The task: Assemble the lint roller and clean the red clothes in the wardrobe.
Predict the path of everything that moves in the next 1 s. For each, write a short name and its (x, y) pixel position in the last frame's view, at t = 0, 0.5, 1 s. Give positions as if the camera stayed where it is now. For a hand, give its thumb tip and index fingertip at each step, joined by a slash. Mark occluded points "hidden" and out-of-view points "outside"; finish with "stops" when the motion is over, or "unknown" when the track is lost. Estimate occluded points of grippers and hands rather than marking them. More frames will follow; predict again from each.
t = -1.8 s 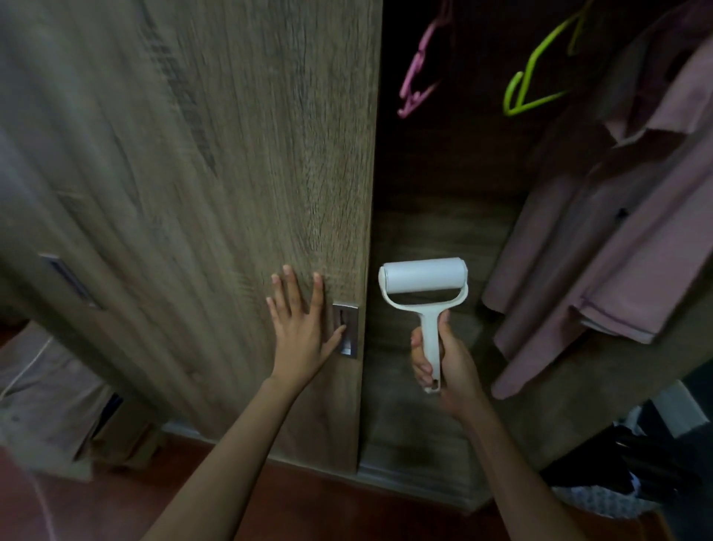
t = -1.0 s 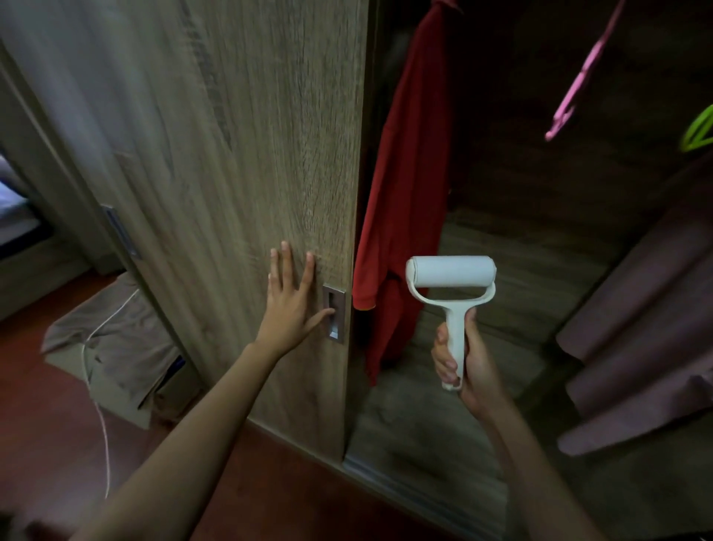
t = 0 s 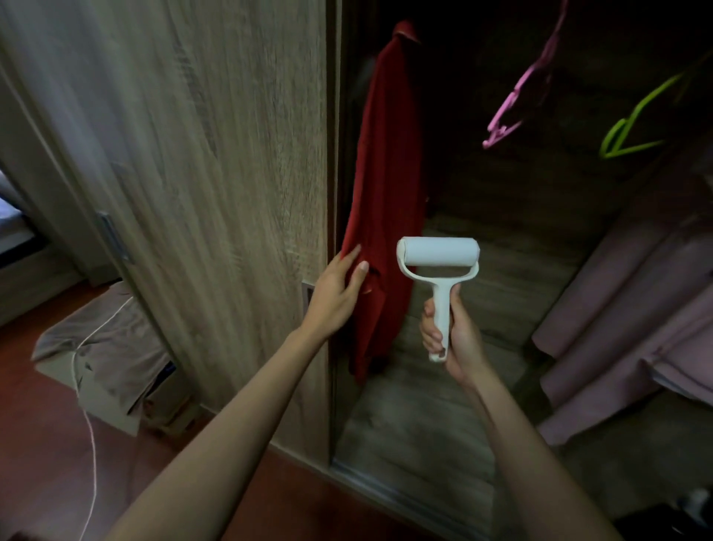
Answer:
white lint roller: (440, 279) (404, 241) (315, 224)
red polo shirt: (385, 206) (357, 180) (354, 177)
left hand: (364, 265)/(363, 245) (258, 252)/(270, 195) (193, 216)/(206, 137)
right hand: (457, 284)/(427, 314) (418, 250)/(393, 287) (332, 220)/(315, 262)

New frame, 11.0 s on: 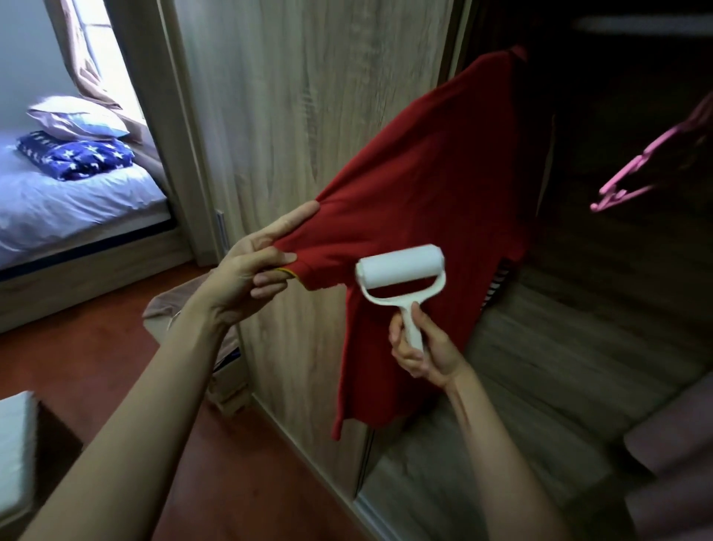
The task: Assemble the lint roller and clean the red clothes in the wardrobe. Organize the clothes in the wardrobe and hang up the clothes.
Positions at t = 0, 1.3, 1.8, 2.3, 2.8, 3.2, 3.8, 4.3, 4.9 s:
white lint roller: (404, 296) (539, 400) hidden hidden hidden hidden hidden hidden hidden
red polo shirt: (429, 218) (463, 271) stops
left hand: (294, 264)/(318, 216) (417, 382)/(441, 362) outside unknown
right hand: (407, 304)/(389, 338) (542, 410)/(507, 433) outside unknown

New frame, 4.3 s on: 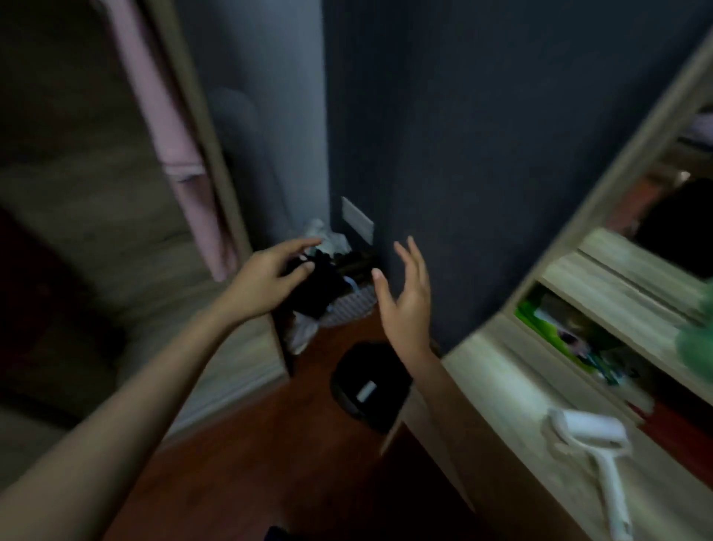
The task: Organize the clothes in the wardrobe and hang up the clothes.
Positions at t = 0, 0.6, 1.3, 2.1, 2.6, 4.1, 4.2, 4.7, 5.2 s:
left hand: (311, 268)/(319, 243) outside unknown
right hand: (378, 269)/(395, 245) outside unknown

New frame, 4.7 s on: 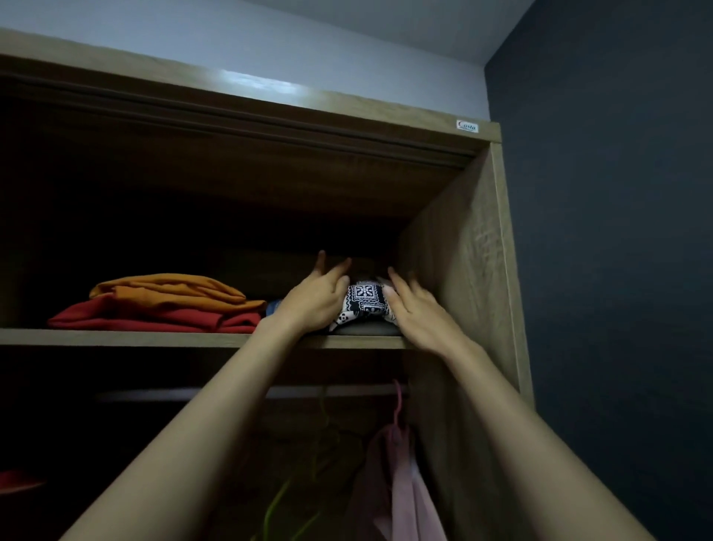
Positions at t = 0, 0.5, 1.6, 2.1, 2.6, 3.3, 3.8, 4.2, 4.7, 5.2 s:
black-and-white patterned garment: (367, 303) (351, 303) stops
orange garment: (173, 292) (173, 292) (162, 293) (166, 279) (144, 285) (182, 281) (134, 236) (126, 254) (120, 303) (114, 305)
folded red garment: (154, 318) (154, 318) (154, 318) (154, 318) (154, 318) (163, 324) (141, 320) (129, 333) (129, 333) hidden
left hand: (349, 276)/(352, 256) (311, 292)/(314, 255) (153, 275)/(170, 259) (135, 263)/(150, 247) (110, 265)/(135, 251) (161, 272)/(175, 271) (106, 204)/(132, 202) (104, 210)/(130, 208) (88, 306)/(112, 273) (83, 361)/(114, 290)
right hand: (387, 287)/(390, 267) (374, 295)/(379, 259) (201, 300)/(206, 280) (221, 277)/(215, 263) (201, 297)/(206, 276) (143, 374)/(160, 320) (150, 370)/(162, 321) (152, 400)/(176, 345) (214, 236)/(224, 254) (155, 269)/(202, 259)

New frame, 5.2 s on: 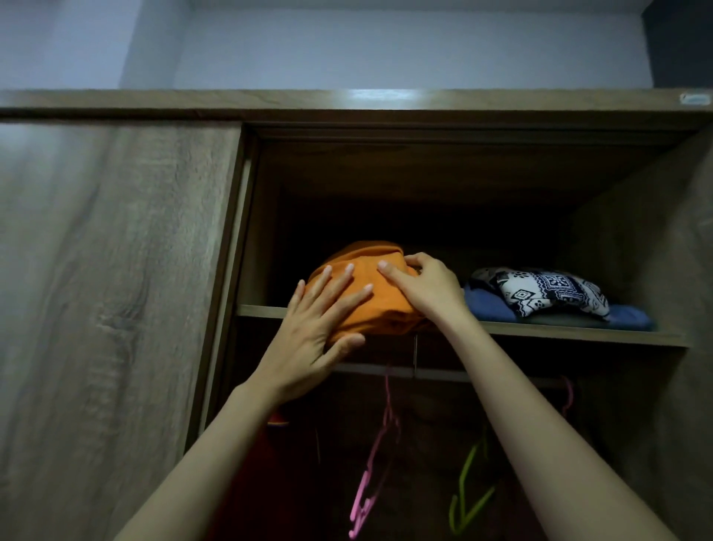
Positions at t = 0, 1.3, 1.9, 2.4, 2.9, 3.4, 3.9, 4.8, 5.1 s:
orange garment: (368, 290) (365, 290) (363, 293) (363, 268) (258, 423) (250, 479) (308, 529) outside outside
left hand: (363, 331)/(365, 279) (368, 292)/(348, 251) (366, 281)/(351, 227) (355, 273)/(340, 224) (237, 396)/(227, 326) (233, 432)/(227, 358) (291, 486)/(283, 407) outside outside
right hand: (382, 262)/(403, 253) (391, 266)/(393, 258) (399, 279)/(400, 267) (414, 267)/(399, 243) (384, 316)/(391, 284) (366, 313)/(365, 289) (385, 462)/(355, 481) outside outside

